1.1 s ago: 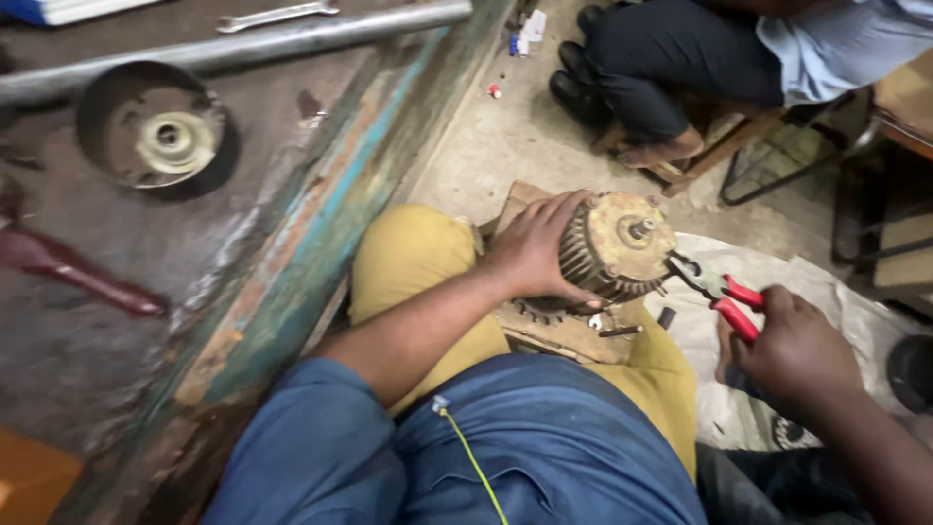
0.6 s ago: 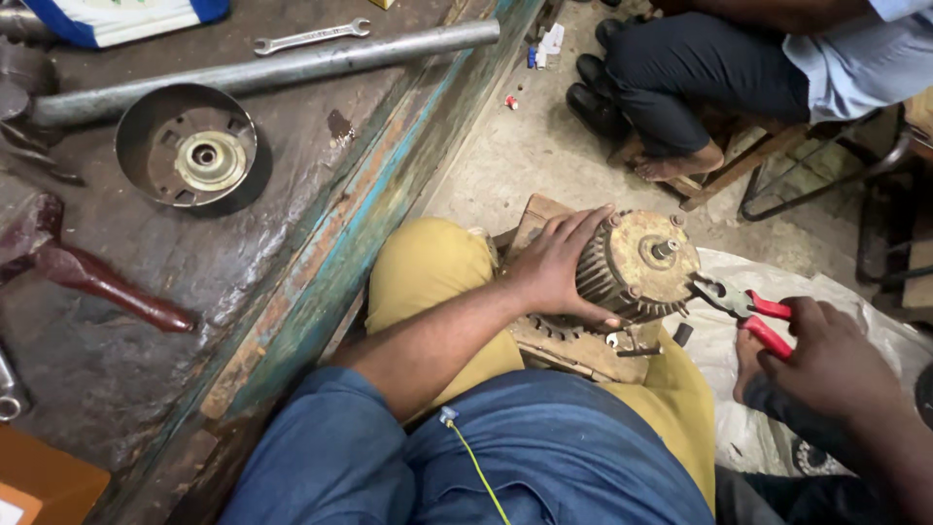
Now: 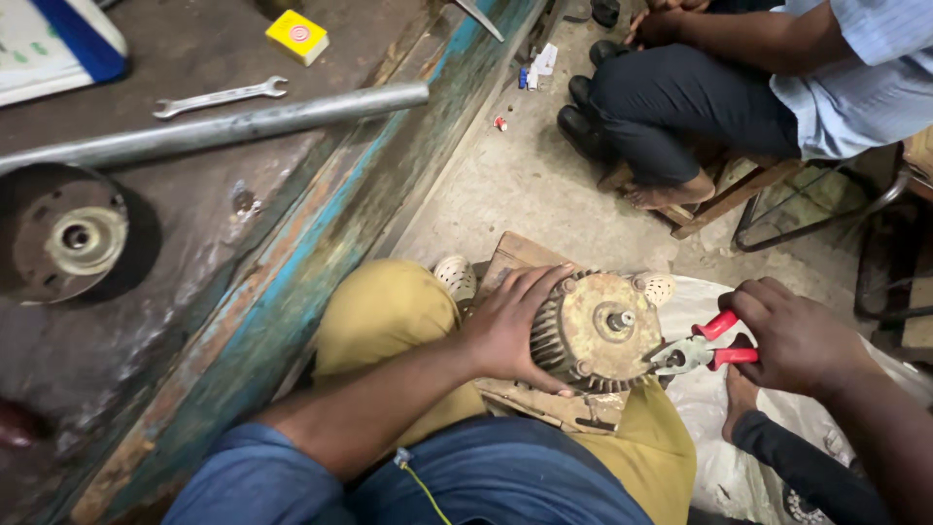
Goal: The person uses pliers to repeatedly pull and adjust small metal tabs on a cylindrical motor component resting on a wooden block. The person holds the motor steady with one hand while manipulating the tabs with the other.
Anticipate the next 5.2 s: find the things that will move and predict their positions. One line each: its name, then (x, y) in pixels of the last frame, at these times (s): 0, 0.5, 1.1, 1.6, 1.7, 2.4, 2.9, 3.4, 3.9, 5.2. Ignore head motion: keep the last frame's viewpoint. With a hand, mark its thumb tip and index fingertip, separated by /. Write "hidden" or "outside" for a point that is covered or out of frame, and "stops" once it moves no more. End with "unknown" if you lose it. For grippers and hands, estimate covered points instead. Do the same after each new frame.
red-handled pliers: (700, 351) (700, 352) (694, 379) (700, 347) (706, 341) (673, 283) (675, 288) (677, 283) (665, 261) (703, 316)
left hand: (563, 395)/(565, 265) (562, 389)/(561, 258) (567, 371)/(563, 242) (565, 377)/(564, 249) (563, 380)/(563, 251) (563, 391)/(562, 261) (564, 386)/(564, 257) (566, 379)/(565, 251) (563, 385)/(564, 258) (570, 378)/(570, 251)
right hand: (734, 360)/(727, 300) (731, 369)/(736, 316) (724, 428)/(758, 406) (737, 380)/(743, 319) (737, 368)/(742, 305) (709, 306)/(701, 248) (708, 326)/(730, 289) (721, 323)/(715, 264) (684, 259)/(669, 206) (723, 383)/(745, 309)

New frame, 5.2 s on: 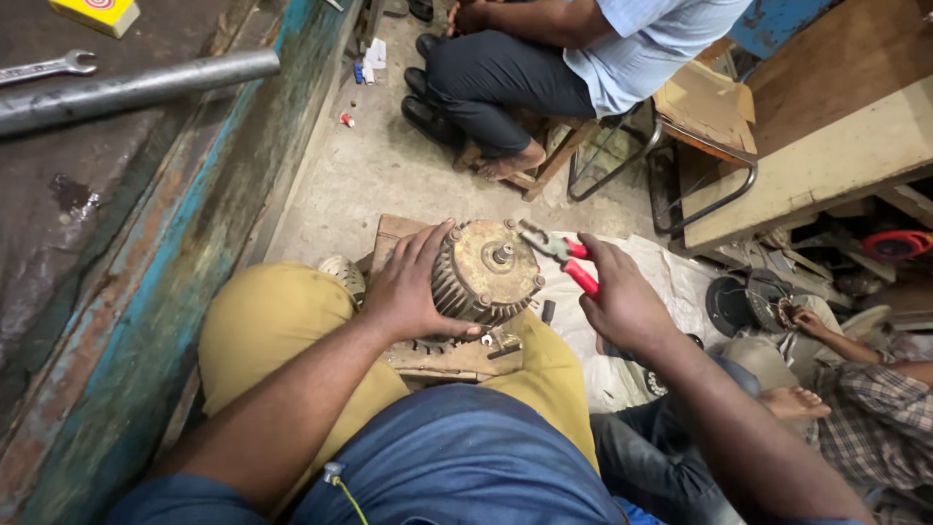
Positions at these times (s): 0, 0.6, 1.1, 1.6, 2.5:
red-handled pliers: (560, 251) (543, 264) (538, 246) (541, 249) (545, 252)
right hand: (586, 299)/(586, 237) (576, 298)/(579, 257) (565, 255)/(559, 219) (567, 263)/(562, 225) (574, 277)/(570, 235)

